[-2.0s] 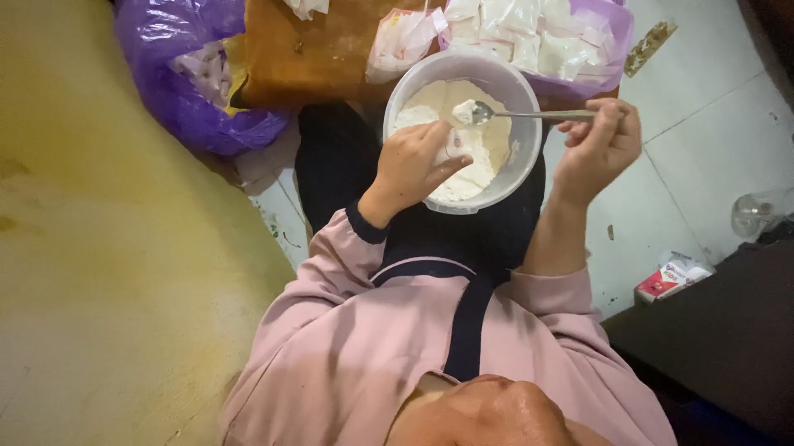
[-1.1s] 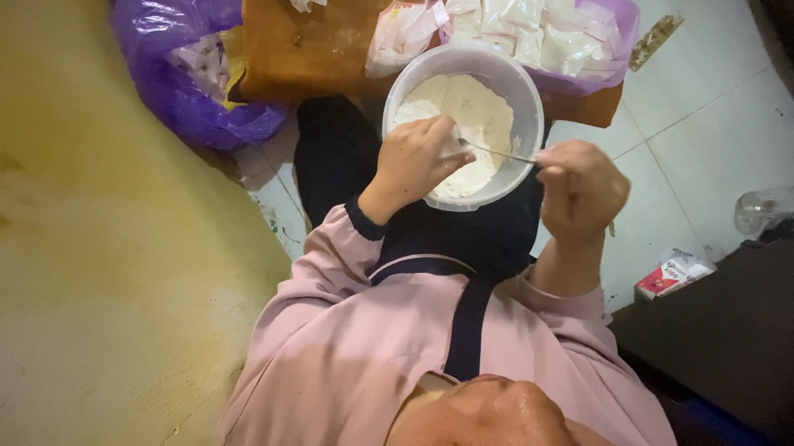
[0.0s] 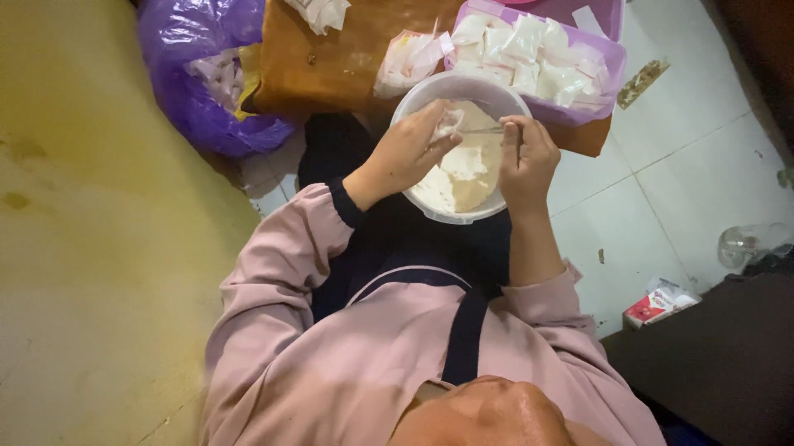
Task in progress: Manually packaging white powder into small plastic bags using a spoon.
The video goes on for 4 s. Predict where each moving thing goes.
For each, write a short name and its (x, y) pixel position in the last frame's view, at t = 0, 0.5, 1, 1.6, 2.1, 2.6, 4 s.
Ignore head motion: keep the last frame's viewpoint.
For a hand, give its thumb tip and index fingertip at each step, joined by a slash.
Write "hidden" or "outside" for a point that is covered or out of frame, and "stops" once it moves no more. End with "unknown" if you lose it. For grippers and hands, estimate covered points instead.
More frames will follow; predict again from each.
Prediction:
long metal spoon: (486, 129) (489, 122) (492, 121) (488, 119) (475, 130) (476, 135) (498, 149)
left hand: (464, 136)/(450, 123) (466, 140)/(453, 117) (461, 140)/(454, 114) (456, 134)/(449, 107) (452, 129)/(447, 107) (453, 131)/(448, 106) (464, 143)/(450, 122)
right hand: (512, 122)/(500, 122) (518, 115)/(506, 116) (514, 117)/(510, 116) (516, 120)/(509, 117) (499, 122)/(493, 121) (511, 120)/(500, 123) (532, 160)/(529, 161)

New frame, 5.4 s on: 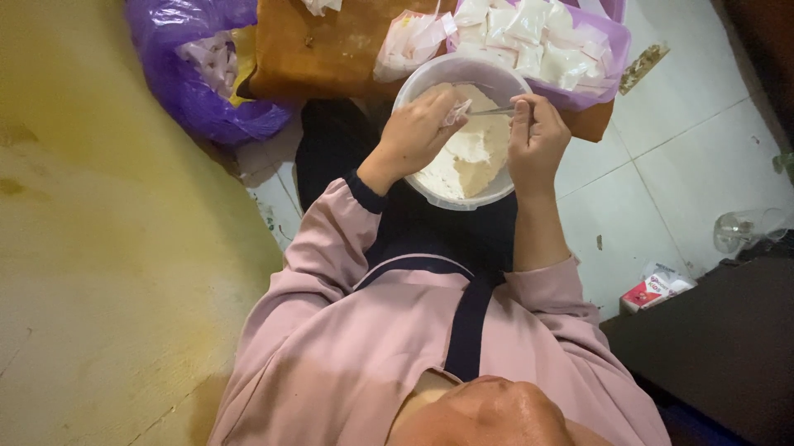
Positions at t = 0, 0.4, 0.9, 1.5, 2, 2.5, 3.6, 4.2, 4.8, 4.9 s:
long metal spoon: (490, 111) (489, 108) (490, 111) (488, 111) (489, 109) (487, 108) (481, 131) (486, 127) (533, 112) (541, 114)
right hand: (519, 102)/(513, 102) (523, 101)/(515, 101) (521, 103)/(513, 103) (520, 104)/(513, 105) (523, 106)/(516, 103) (506, 109)/(500, 108) (510, 111)/(501, 116) (518, 111)/(508, 114) (594, 114)/(578, 112) (605, 119)/(588, 115)

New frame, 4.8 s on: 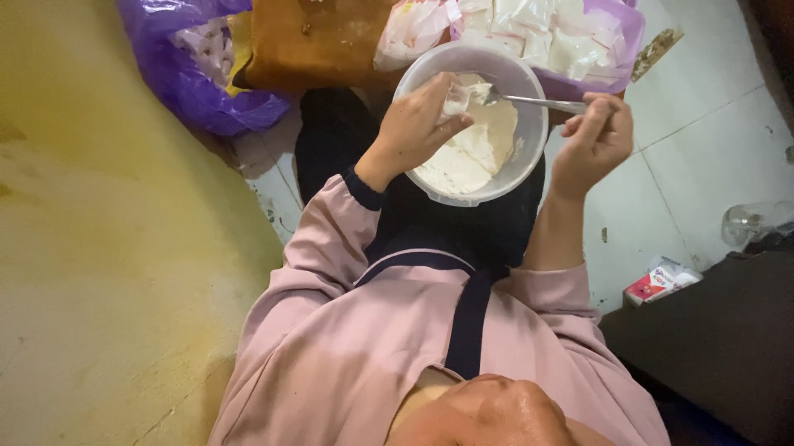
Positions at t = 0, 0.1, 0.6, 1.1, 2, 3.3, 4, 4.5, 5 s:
long metal spoon: (540, 102) (548, 103) (574, 111) (507, 134) (496, 109) (483, 118) (487, 124) (491, 124) (542, 113)
small clear plastic bag: (454, 102) (456, 103) (460, 109) stops
left hand: (472, 118)/(455, 87) (471, 121)/(454, 90) (473, 125)/(451, 97) (473, 133)/(456, 104) (473, 126)/(456, 96) (474, 135)/(459, 106) stops
right hand: (604, 103)/(587, 101) (615, 109)/(598, 105) (664, 119)/(636, 115) (538, 133)/(537, 127) (524, 106)/(518, 106) (488, 111)/(490, 114) (508, 108)/(505, 116) (519, 105)/(512, 113) (591, 108)/(583, 108)

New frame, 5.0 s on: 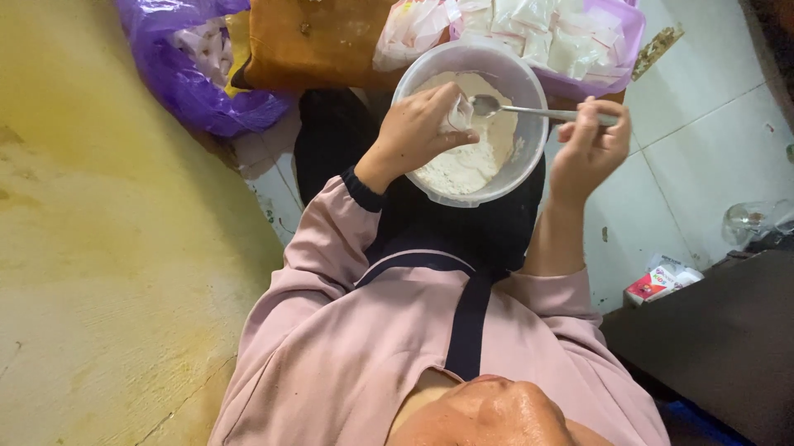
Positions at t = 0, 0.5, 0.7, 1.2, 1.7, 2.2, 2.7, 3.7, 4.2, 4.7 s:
long metal spoon: (543, 113) (572, 118) (546, 127) (553, 115) (495, 100) (486, 121) (492, 124) (505, 115) (516, 111) (561, 102)
right hand: (594, 107)/(585, 108) (639, 124)/(628, 123) (609, 129)/(606, 126) (621, 150)/(611, 142) (511, 107)/(508, 99) (499, 113)/(497, 117) (519, 109)/(508, 114) (542, 105)/(530, 109) (555, 102)/(544, 103) (625, 100)/(617, 97)

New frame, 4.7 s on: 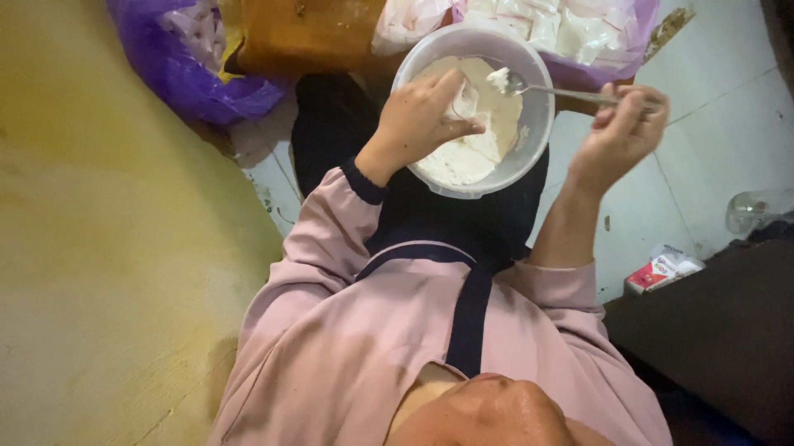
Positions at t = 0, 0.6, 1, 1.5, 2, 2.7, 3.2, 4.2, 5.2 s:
long metal spoon: (568, 93) (573, 109) (511, 124) (521, 130) (499, 100) (488, 113) (503, 115) (577, 113) (568, 128)
right hand: (634, 92)/(626, 89) (644, 108)/(635, 106) (549, 127)/(541, 126) (576, 167)/(570, 159) (522, 102)/(519, 100) (501, 105)/(498, 105) (538, 104)/(527, 106) (654, 116)/(638, 113) (632, 190)/(628, 169)

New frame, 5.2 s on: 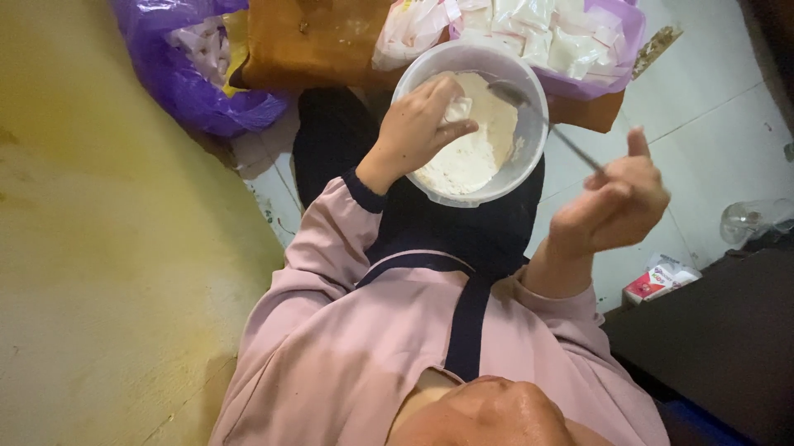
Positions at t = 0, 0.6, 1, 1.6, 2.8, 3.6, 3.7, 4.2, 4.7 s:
long metal spoon: (561, 135) (492, 122) hidden hidden hidden hidden hidden hidden hidden
small clear plastic bag: (457, 110) (458, 111) (462, 119) (474, 133) stops
left hand: (475, 125)/(456, 95) (480, 128)/(456, 97) (472, 131)/(458, 102) (467, 119)/(465, 114) (460, 105)/(457, 107) (464, 116)/(461, 116) (464, 114)/(461, 118) (470, 130)/(468, 117) (473, 135)/(469, 117)
right hand: (625, 193)/(620, 173) (502, 130)/(498, 130) (454, 125)/(469, 118) (496, 122)/(491, 123) (502, 118)/(497, 122) (494, 123)/(504, 123) (493, 123)/(505, 115) (486, 128)/(497, 122) (477, 131)/(493, 122)

